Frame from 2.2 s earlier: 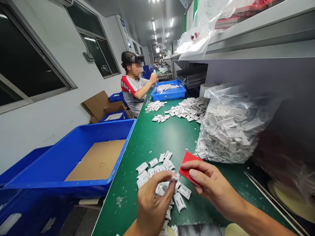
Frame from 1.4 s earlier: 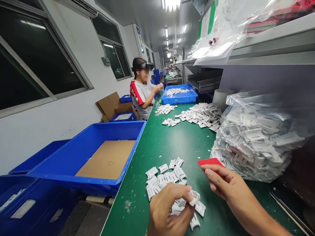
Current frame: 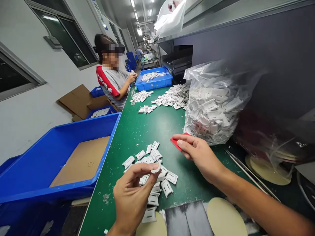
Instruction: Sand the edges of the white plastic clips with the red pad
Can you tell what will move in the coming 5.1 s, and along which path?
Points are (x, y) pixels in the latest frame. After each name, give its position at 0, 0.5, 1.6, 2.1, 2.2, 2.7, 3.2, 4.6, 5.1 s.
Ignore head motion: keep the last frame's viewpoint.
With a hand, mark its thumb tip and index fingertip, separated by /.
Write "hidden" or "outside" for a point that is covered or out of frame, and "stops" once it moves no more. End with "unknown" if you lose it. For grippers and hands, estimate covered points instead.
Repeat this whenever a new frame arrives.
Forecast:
red sanding pad: (180, 142) (173, 149) (170, 157) (176, 148) (176, 147) (172, 149) (169, 207) (176, 144) (175, 148)
white plastic clip: (156, 168) (159, 169) (162, 169) (162, 166) (159, 164) (159, 165) (160, 162) (164, 176) (162, 168)
left hand: (157, 171)/(154, 167) (155, 174)/(156, 169) (163, 171)/(159, 173) (157, 174)/(157, 178) (155, 173)/(156, 178) (159, 166)/(153, 160) (161, 164)/(155, 157) (163, 175)/(165, 174) (158, 175)/(159, 171)
right hand: (176, 141)/(171, 138) (171, 155)/(163, 149) (168, 158)/(160, 155) (171, 150)/(165, 148) (172, 149)/(165, 148) (172, 151)/(162, 148) outside (172, 146)/(166, 144) (175, 149)/(170, 149)

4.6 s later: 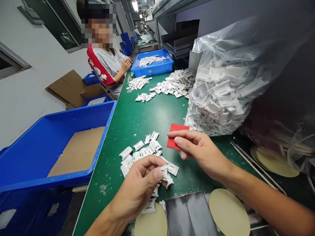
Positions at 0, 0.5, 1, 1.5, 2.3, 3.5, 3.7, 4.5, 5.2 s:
red sanding pad: (178, 136) (177, 141) (180, 134) (179, 202) (174, 142) (169, 139) (168, 137) (175, 135) (165, 143)
white plastic clip: (164, 172) (162, 162) (158, 160) (156, 157) (151, 154) hidden hidden (148, 128) (155, 155)
left hand: (164, 171)/(165, 169) (157, 169)/(158, 167) (156, 167)/(158, 168) (156, 162)/(152, 156) (156, 160)/(154, 157) unknown
right hand: (174, 138)/(166, 136) (177, 142)/(171, 141) (174, 140)/(168, 136) outside/(172, 234) (173, 151)/(169, 152) (174, 155)/(168, 147) (174, 153)/(166, 142) (175, 147)/(174, 143) (169, 152)/(167, 144)

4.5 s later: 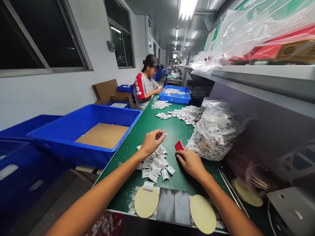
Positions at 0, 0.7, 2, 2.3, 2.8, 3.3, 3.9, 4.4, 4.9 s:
red sanding pad: (180, 147) (173, 146) (180, 143) (183, 142) (183, 144) (180, 147) (189, 144) (179, 181) (182, 187)
white plastic clip: (164, 134) (166, 150) (168, 151) (171, 156) (169, 162) (167, 156) (169, 156) (167, 152) (167, 153)
left hand: (166, 136)/(165, 135) (164, 152)/(165, 139) (168, 150)/(167, 147) (172, 155)/(170, 154) (170, 158)/(168, 157) (169, 156)/(166, 152) (168, 157)/(167, 154) (166, 155)/(158, 145) (165, 155)/(158, 145)
right hand: (177, 155)/(177, 153) (175, 152)/(174, 149) (182, 146)/(177, 140) (179, 146)/(174, 143) (180, 144)/(176, 143) (180, 149)/(175, 146) (181, 147)/(177, 144) (188, 180)/(171, 184) (195, 197)/(174, 197)

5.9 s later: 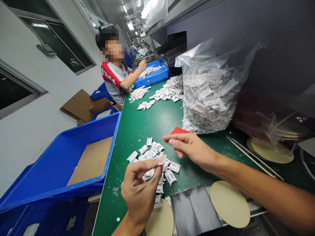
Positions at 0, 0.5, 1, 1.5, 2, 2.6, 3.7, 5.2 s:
red sanding pad: (177, 135) (178, 138) (178, 139) (173, 155) (175, 142) (182, 134) (177, 139) (172, 136)
white plastic clip: (161, 161) (160, 163) (162, 162) (170, 175) (166, 167) (157, 157) (156, 161) (160, 164)
left hand: (159, 168)/(149, 169) (157, 167)/(147, 166) (162, 163)/(152, 153) (171, 171)/(156, 157) (168, 166)/(151, 154) (156, 158)/(147, 145) (156, 158)/(154, 150) (157, 161)/(160, 160)
right hand: (168, 148)/(159, 147) (168, 147)/(160, 147) (171, 141)/(163, 143) (167, 154)/(160, 155) (171, 144)/(163, 149) (170, 140)/(166, 142) (170, 144)/(164, 138) (168, 148)/(161, 144)

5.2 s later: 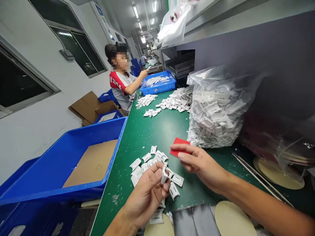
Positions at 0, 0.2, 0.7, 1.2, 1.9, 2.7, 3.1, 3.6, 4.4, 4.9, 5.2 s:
red sanding pad: (180, 147) (180, 149) (177, 157) (180, 152) (180, 146) (181, 149) (180, 150) (181, 173) (180, 153) (183, 168) (179, 157)
white plastic clip: (166, 174) (168, 185) (164, 173) (162, 172) (155, 156) hidden hidden hidden hidden hidden hidden
white plastic clip: hidden hidden hidden hidden hidden hidden (154, 148) (166, 163) (163, 163) (169, 171) (172, 172)
left hand: (163, 172)/(166, 171) (166, 179)/(167, 176) (165, 173)/(163, 170) (164, 174)/(158, 169) (157, 157)/(155, 153) (164, 119)/(162, 117) (156, 145)/(153, 141) (166, 162)/(160, 147) (165, 165)/(161, 163) (170, 169)/(163, 162) (173, 173)/(165, 164)
right hand: (176, 160)/(168, 154) (174, 158)/(168, 153) (170, 174)/(164, 170) (175, 164)/(168, 166) (175, 157)/(170, 148) (183, 152)/(174, 139) (182, 156)/(171, 149) (178, 166)/(168, 154) (178, 155)/(175, 151) stops

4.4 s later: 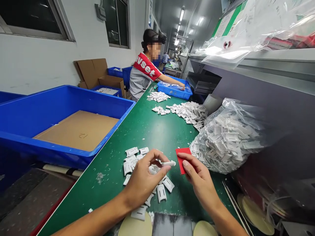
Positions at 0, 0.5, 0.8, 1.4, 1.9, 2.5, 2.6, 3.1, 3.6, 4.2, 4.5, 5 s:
red sanding pad: (184, 160) (186, 175) (185, 164) (192, 154) (191, 156) (198, 157) (189, 166) (193, 158) (190, 215) (198, 204) (196, 158) (192, 162)
white plastic clip: (168, 163) (172, 173) (176, 175) (174, 173) (173, 174) (175, 182) (178, 181) (172, 176) (171, 169) (172, 171) stops
left hand: (169, 165)/(166, 162) (174, 172)/(167, 162) (178, 176)/(170, 164) (176, 175)/(167, 155) (162, 182)/(174, 182) (160, 189)/(172, 189) (162, 188)/(173, 188) (166, 179)/(169, 169) (167, 172)/(160, 159) (168, 173)/(164, 161) (167, 175)/(163, 165) (167, 175)/(163, 161)
right hand: (183, 162)/(178, 156) (188, 163)/(182, 158) (188, 162)/(181, 158) (188, 162)/(181, 155) (193, 159)/(186, 152) (188, 165)/(184, 156) (185, 168)/(180, 158) (194, 157)/(184, 152) (209, 221)/(186, 219) (210, 219)/(186, 209) (190, 158)/(183, 150) (188, 164)/(180, 158)

